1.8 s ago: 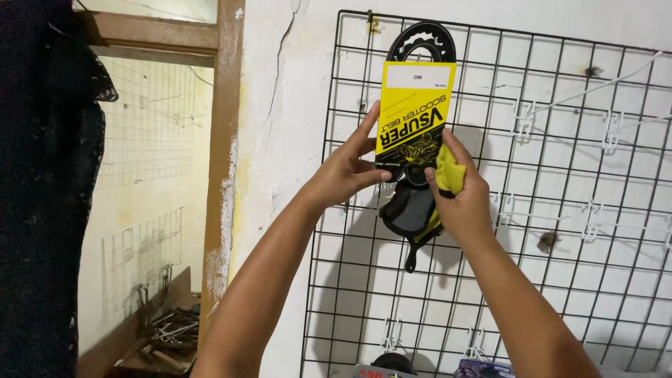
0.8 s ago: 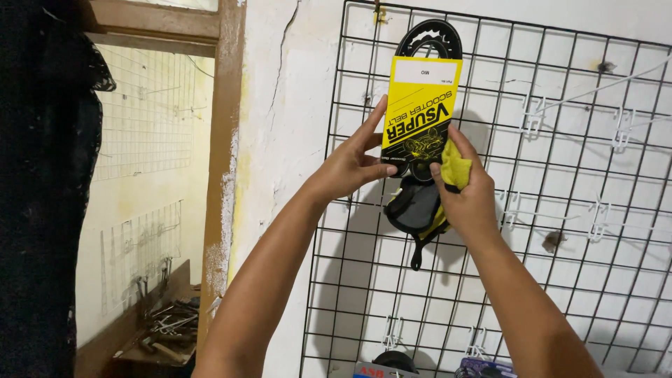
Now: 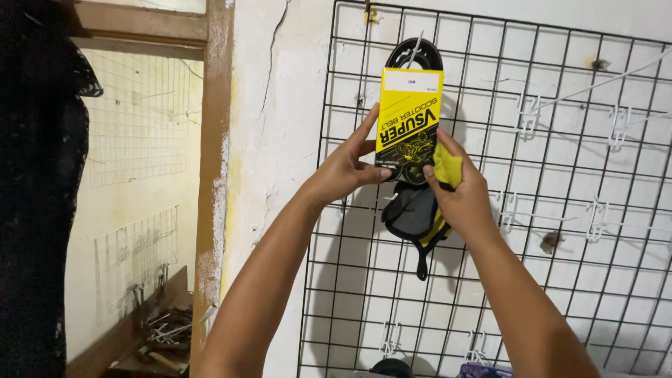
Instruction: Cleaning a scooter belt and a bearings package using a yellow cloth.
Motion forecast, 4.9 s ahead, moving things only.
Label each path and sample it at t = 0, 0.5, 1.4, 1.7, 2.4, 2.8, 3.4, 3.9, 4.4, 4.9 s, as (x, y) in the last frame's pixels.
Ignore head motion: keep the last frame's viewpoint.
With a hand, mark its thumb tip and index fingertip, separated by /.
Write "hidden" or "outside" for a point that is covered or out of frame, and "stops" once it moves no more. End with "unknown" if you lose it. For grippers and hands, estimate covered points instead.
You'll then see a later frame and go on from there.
scooter belt in yellow and black sleeve: (410, 113) (403, 123) (395, 130) (394, 132) (398, 139) (397, 137) (408, 167) hidden hidden hidden
yellow and grey cloth: (432, 200) (425, 204) (420, 207) (420, 206) (424, 211) (426, 213) outside outside outside outside
left hand: (391, 175)/(378, 103) (384, 177)/(372, 113) (381, 181)/(369, 120) (383, 185)/(369, 122) (380, 189)/(369, 137) (375, 187)/(362, 141) (282, 220)/(269, 196) outside outside outside
right hand: (425, 169)/(439, 127) (419, 174)/(433, 136) (408, 180)/(423, 141) (407, 182)/(422, 143) (411, 187)/(425, 151) (418, 189)/(432, 157) unknown

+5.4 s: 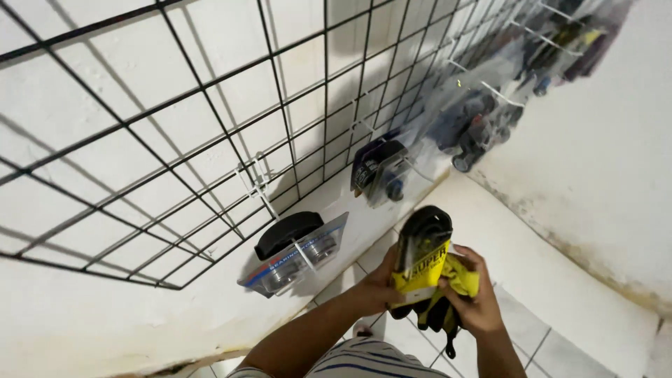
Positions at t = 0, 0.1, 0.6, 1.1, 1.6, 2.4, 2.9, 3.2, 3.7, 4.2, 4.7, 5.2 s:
scooter belt in yellow and black sleeve: (421, 260) (412, 265) (426, 301) (437, 292) (428, 281) (440, 314) (441, 309) (437, 300) (436, 297) (438, 302) (436, 304) (433, 306)
yellow and grey cloth: (454, 289) (465, 294) (440, 309) (445, 317) (432, 328) (459, 315) (461, 309) (430, 329) (426, 326) (420, 327) (422, 335) (428, 336)
left hand: (400, 300)/(409, 241) (388, 298)/(407, 249) (396, 282)/(423, 304) (401, 273)/(431, 289) (397, 256)/(435, 274) (406, 291)/(440, 311) (414, 288)/(443, 306) (412, 272)/(442, 297) (408, 281)/(433, 301) (407, 289)/(423, 302) (404, 289)/(422, 309) (406, 280)/(430, 303)
right hand: (439, 286)/(455, 248) (464, 293)/(493, 278) (410, 324)/(434, 296) (428, 331)/(436, 308) (419, 341)/(424, 320) (430, 330)/(448, 299) (425, 324)/(439, 291) (412, 330)/(401, 310) (417, 328)/(401, 307) (403, 330)/(401, 310) (404, 337)/(393, 312) (414, 338)/(401, 315)

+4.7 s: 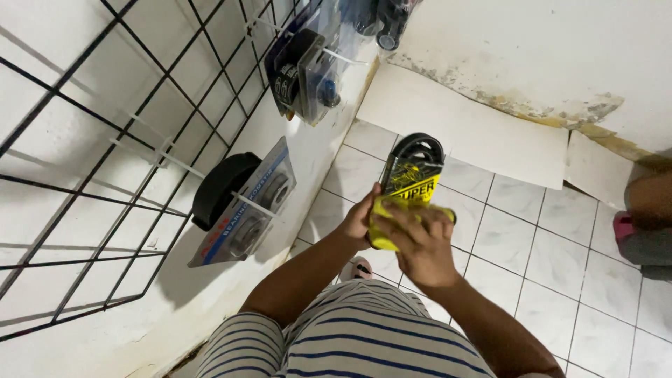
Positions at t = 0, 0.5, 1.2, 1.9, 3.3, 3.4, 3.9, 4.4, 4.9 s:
scooter belt in yellow and black sleeve: (407, 189) (405, 188) (401, 193) (379, 176) (398, 210) (392, 204) (388, 220) (394, 195) (404, 219)
yellow and grey cloth: (403, 224) (410, 222) (427, 189) (407, 224) (432, 201) (417, 222) (411, 235) (407, 231) (429, 198)
left hand: (374, 192)/(396, 203) (372, 182)/(401, 193) (368, 185)/(401, 191) (356, 177)/(387, 177) (398, 208)/(401, 173) (390, 198)/(392, 170) (381, 212)/(398, 178) (385, 187)/(391, 162) (398, 212)/(404, 182)
right hand: (389, 233)/(371, 216) (398, 230)/(379, 215) (426, 206)/(408, 183) (402, 234)/(397, 215) (425, 216)/(420, 191) (409, 239)/(401, 215) (402, 246)/(396, 230) (402, 247)/(393, 222) (419, 208)/(423, 182)

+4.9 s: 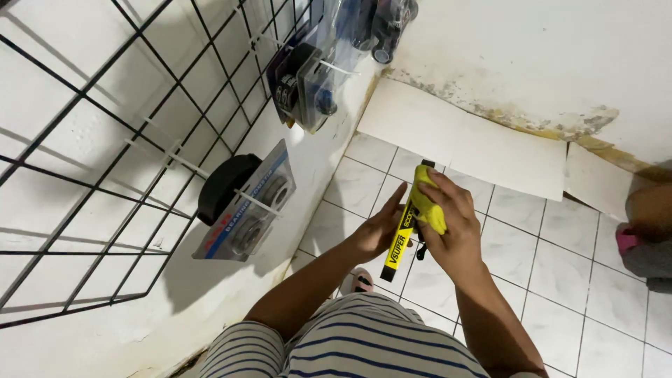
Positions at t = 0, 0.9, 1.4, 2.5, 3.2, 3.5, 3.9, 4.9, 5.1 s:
scooter belt in yellow and black sleeve: (405, 224) (405, 195) (406, 204) (394, 194) (392, 198) (393, 200) (387, 197) (402, 209) (405, 213)
yellow and grey cloth: (427, 202) (414, 220) (412, 223) (403, 250) (409, 245) (413, 240) (412, 248) (422, 226) (419, 230)
left hand: (398, 217)/(405, 187) (374, 199)/(396, 203) (376, 201)/(400, 208) (361, 184)/(393, 189) (359, 184)/(404, 186) (359, 193)/(394, 194) (353, 182)/(401, 181) (366, 207)/(390, 207) (372, 214)/(397, 215)
right hand: (418, 211)/(421, 186) (405, 232)/(384, 208) (405, 236)/(385, 215) (388, 256)/(365, 250) (406, 254)/(382, 241) (414, 245)/(392, 231) (413, 254)/(392, 241) (426, 242)/(404, 217) (422, 244)/(398, 221)

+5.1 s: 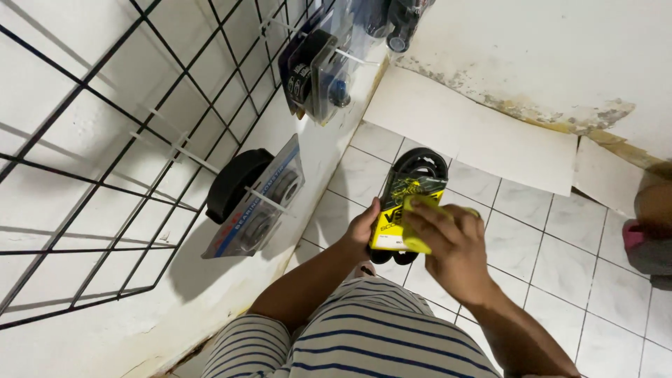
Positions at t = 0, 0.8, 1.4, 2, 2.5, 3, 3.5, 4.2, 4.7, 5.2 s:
scooter belt in yellow and black sleeve: (408, 207) (412, 209) (410, 194) (392, 189) (406, 202) (400, 209) (406, 212) (391, 184) (391, 187) (395, 200)
yellow and grey cloth: (424, 224) (420, 225) (417, 226) (414, 241) (423, 225) (433, 208) (458, 203) (403, 242) (403, 243) (418, 219)
left hand: (376, 207)/(401, 209) (381, 209)/(405, 217) (374, 199)/(402, 204) (383, 200)/(393, 172) (380, 219)/(395, 192) (391, 238)/(396, 195) (386, 228)/(394, 200) (381, 177)/(378, 154) (382, 181)/(382, 156) (387, 190)/(388, 164)
right hand: (427, 238)/(403, 213) (413, 240)/(393, 216) (410, 228)/(387, 214) (411, 247)/(389, 237) (418, 239)/(395, 219) (439, 218)/(417, 198) (452, 207)/(451, 187) (404, 249)/(389, 234) (405, 247)/(385, 237) (420, 224)/(403, 209)

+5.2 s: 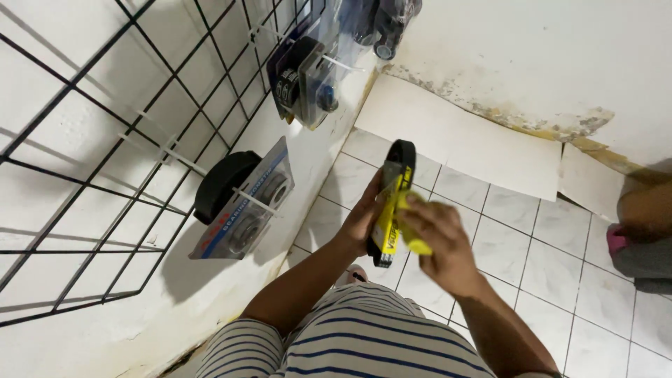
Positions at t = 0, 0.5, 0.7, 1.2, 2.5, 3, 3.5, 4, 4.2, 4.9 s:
scooter belt in yellow and black sleeve: (392, 204) (408, 220) (413, 221) (419, 232) (416, 195) (409, 188) (414, 198) (418, 220) (418, 227) (404, 175)
yellow and grey cloth: (415, 223) (447, 215) (459, 215) (486, 233) (467, 192) (459, 195) (464, 209) (477, 219) (457, 223) (433, 221)
left hand: (384, 194)/(385, 168) (405, 223)/(394, 180) (408, 230)/(392, 180) (411, 246)/(409, 198) (402, 210)/(401, 176) (399, 200)/(384, 155) (405, 209)/(391, 161) (404, 231)/(414, 195) (407, 236)/(424, 211) (399, 193)/(378, 148)
right hand: (417, 227)/(400, 212) (438, 223)/(441, 198) (440, 224)/(457, 193) (466, 243)/(480, 214) (456, 199)/(463, 171) (440, 196)/(459, 169) (446, 209)/(460, 189) (473, 230)/(457, 199) (478, 247)/(431, 215) (426, 212)/(430, 186)

